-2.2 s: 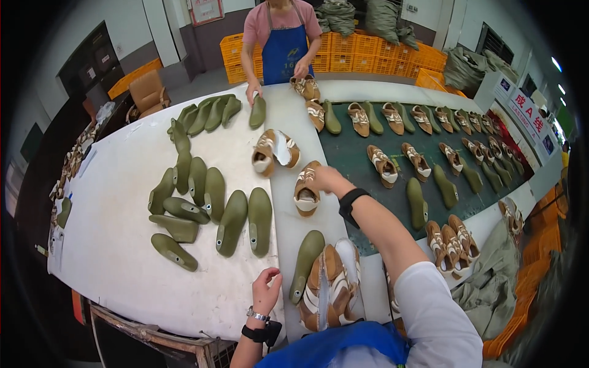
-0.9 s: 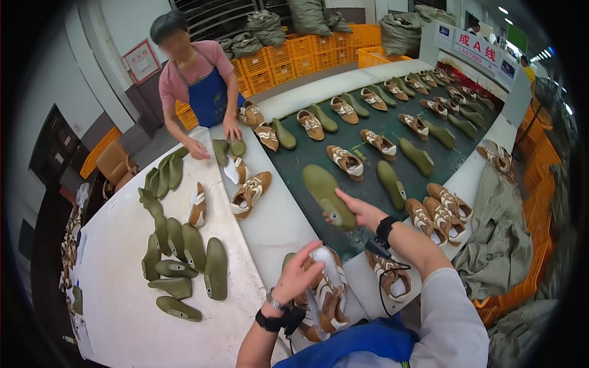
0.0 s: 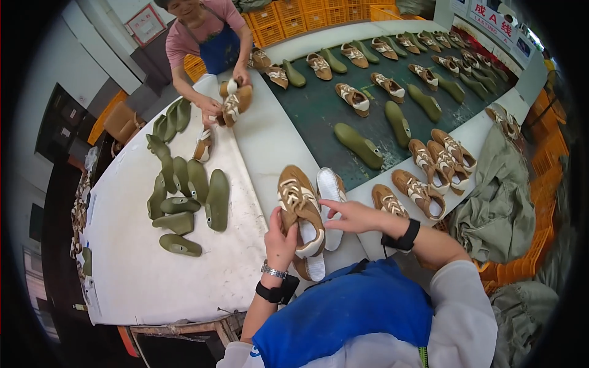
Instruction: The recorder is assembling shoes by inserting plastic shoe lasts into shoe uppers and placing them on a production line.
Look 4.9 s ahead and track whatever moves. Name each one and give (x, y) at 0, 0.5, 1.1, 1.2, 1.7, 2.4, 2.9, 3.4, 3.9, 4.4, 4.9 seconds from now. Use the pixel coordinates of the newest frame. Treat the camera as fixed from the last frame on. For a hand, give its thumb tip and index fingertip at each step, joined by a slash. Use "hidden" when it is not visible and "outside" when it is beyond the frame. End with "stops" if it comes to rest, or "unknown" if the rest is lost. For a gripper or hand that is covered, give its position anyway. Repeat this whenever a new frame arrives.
tan and white shoe upper: (301, 210) (299, 189) (379, 245) (377, 241) (376, 253) (432, 250) (423, 218) (401, 195) stops
tan and white shoe upper: (390, 204) (390, 204) (390, 204) (390, 204) (390, 204) (403, 203) (372, 213) stops
tan and white shoe upper: (331, 204) (331, 204) (331, 204) (331, 204) (331, 204) (331, 204) (331, 204) (326, 201) (331, 205) (384, 201) (379, 193)
tan and white shoe upper: (311, 265) (311, 265) (304, 237) (307, 237) (313, 249) (313, 249) (313, 249) (313, 249) (313, 249) (303, 225) (303, 204)
left hand: (293, 226)/(278, 207) (292, 211)/(277, 193) (300, 249)/(296, 239) (304, 250)/(300, 239) (397, 208)/(392, 198) (381, 184)/(377, 183) (353, 186)/(346, 183) (334, 242)/(329, 215) (282, 190)/(294, 195) (314, 257)/(305, 233) (275, 227)/(297, 208)
right hand: (327, 227)/(320, 201) (322, 212)/(316, 188) (402, 243)/(393, 238) (401, 241)/(392, 237) (393, 245)/(387, 245) (444, 256)/(437, 247) (440, 217)/(435, 211) (384, 228)/(380, 211) (372, 207)/(360, 179) (411, 210)/(410, 198) (328, 224)/(325, 182)

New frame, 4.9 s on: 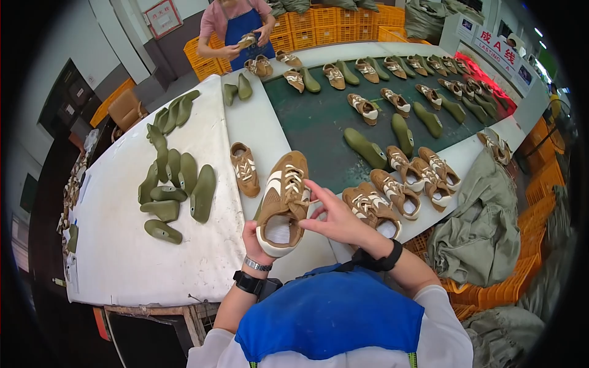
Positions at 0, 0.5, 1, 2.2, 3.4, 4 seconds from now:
tan and white shoe upper: (282, 202) (296, 177) (234, 105) stops
tan and white shoe upper: (245, 168) (245, 168) (245, 171) (323, 182) (328, 188) (321, 151)
left hand: (253, 221)/(277, 206) (261, 229)/(262, 221) (267, 241)/(258, 227) (319, 192)/(323, 182) (311, 205)/(322, 200) (299, 183)/(293, 159)
right hand: (303, 222)/(305, 183) (302, 169)/(299, 160) (249, 168)/(245, 165) (341, 207)/(342, 179) (347, 189)/(347, 176) (344, 179)/(341, 169)

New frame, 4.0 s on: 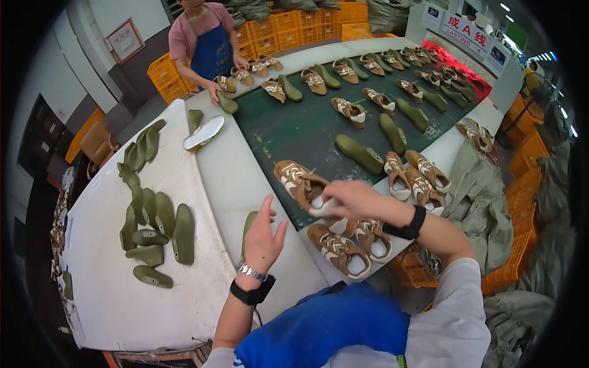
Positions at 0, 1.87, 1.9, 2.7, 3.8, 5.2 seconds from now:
green plastic shoe last: (249, 232) (305, 161) (318, 155) stops
green plastic shoe last: (183, 234) (192, 233) (194, 233) (203, 227) (221, 245) (216, 256)
tan and white shoe upper: (370, 237) (370, 237) (370, 237) (370, 237) (370, 237) (362, 219)
tan and white shoe upper: (335, 201) (335, 201) (335, 201) (335, 201) (335, 201) (308, 213)
tan and white shoe upper: (203, 132) (203, 132) (203, 132) (211, 134) (215, 140) hidden
tan and white shoe upper: (304, 187) (341, 136) stops
left hand: (284, 225)/(273, 200) (193, 242)/(181, 232) (196, 243)/(184, 233) (211, 246)/(199, 237) (226, 250)/(211, 239) (326, 239)/(312, 229)
right hand: (332, 212)/(327, 201) (294, 169)/(285, 163) (287, 169)/(279, 165) (204, 157)/(203, 155) (330, 244)/(328, 234) (373, 235)/(366, 217)

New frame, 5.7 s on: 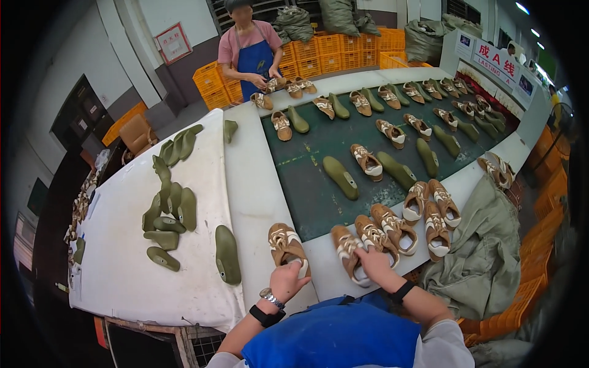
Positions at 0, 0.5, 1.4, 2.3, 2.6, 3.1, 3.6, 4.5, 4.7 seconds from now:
green plastic shoe last: (227, 254) (227, 254) (227, 254) (227, 254) (225, 254) (231, 250) (279, 213) (305, 199) (305, 199)
tan and white shoe upper: (350, 253) (349, 238) (349, 238) (349, 238) (349, 238) (349, 238) (349, 238) (340, 236) (332, 238)
tan and white shoe upper: (288, 248) (305, 226) (297, 233) (280, 239) (319, 229) (318, 167) (323, 156) stops
left hand: (309, 279)/(300, 267) (314, 265)/(308, 250) (278, 234)/(271, 231) (277, 243)/(274, 229) (232, 267)/(221, 249) (232, 264)/(225, 251) (280, 227)/(279, 217) (335, 257)/(329, 234) (324, 248)/(315, 224)
right hand: (364, 261)/(359, 252) (320, 239)/(317, 220) (318, 252)/(307, 250) (296, 273)/(294, 262) (327, 257)/(332, 246) (318, 176)/(317, 171) (351, 209)/(342, 202) (327, 277)/(328, 271) (339, 259)/(341, 247)

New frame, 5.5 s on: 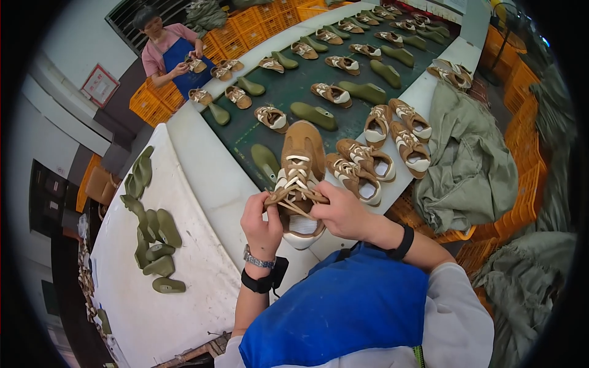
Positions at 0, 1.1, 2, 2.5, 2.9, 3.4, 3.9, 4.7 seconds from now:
tan and white shoe upper: (300, 184) (250, 151) (265, 173) hidden hidden hidden hidden hidden
left hand: (270, 200)/(270, 191) (273, 280)/(248, 273) (338, 255)/(347, 232) (460, 260)/(475, 249) (535, 289)/(539, 290) unknown
right hand: (321, 213)/(306, 210) (263, 163)/(258, 158) (518, 227)/(517, 216) (536, 294)/(538, 291) unknown

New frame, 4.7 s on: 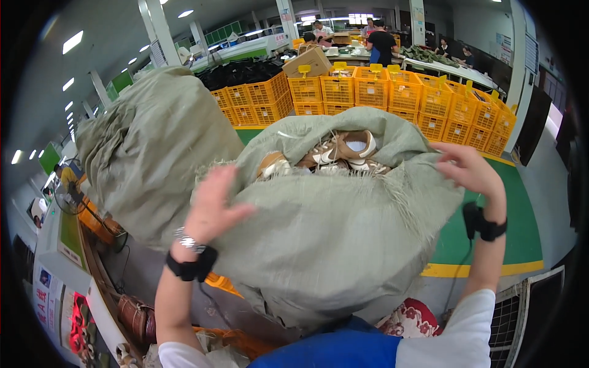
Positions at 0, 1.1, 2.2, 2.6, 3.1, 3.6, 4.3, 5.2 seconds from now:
large grey-green woven sack: (331, 216) (323, 231) (331, 250) stops
tan and white shoe upper: hidden (272, 264) (290, 283) (263, 279) (195, 294) (197, 294) (217, 290) (232, 289)
tan and white shoe upper: hidden hidden (323, 281) (294, 278) (226, 279) (229, 278) (253, 274) (273, 271)
tan and white shoe upper: hidden hidden (346, 262) (346, 262) (346, 262) (337, 250) (343, 290) (332, 260)
tan and white shoe upper: hidden (387, 218) (387, 218) (387, 218) (387, 218) (387, 218) (387, 218) (395, 241)
left hand: (245, 201)/(237, 172) (242, 286)/(233, 280) (282, 294)/(289, 281) (262, 286)/(269, 278) (220, 295)/(228, 283) (207, 299)/(213, 282) (239, 299)/(241, 283) (263, 295)/(256, 275)
right hand: (439, 168)/(432, 147) (302, 288)/(287, 273) (329, 295)/(338, 290) (315, 300)/(315, 296) (303, 269)/(300, 263) (315, 255)/(308, 243) (350, 317)/(351, 317) (406, 257)/(414, 237)

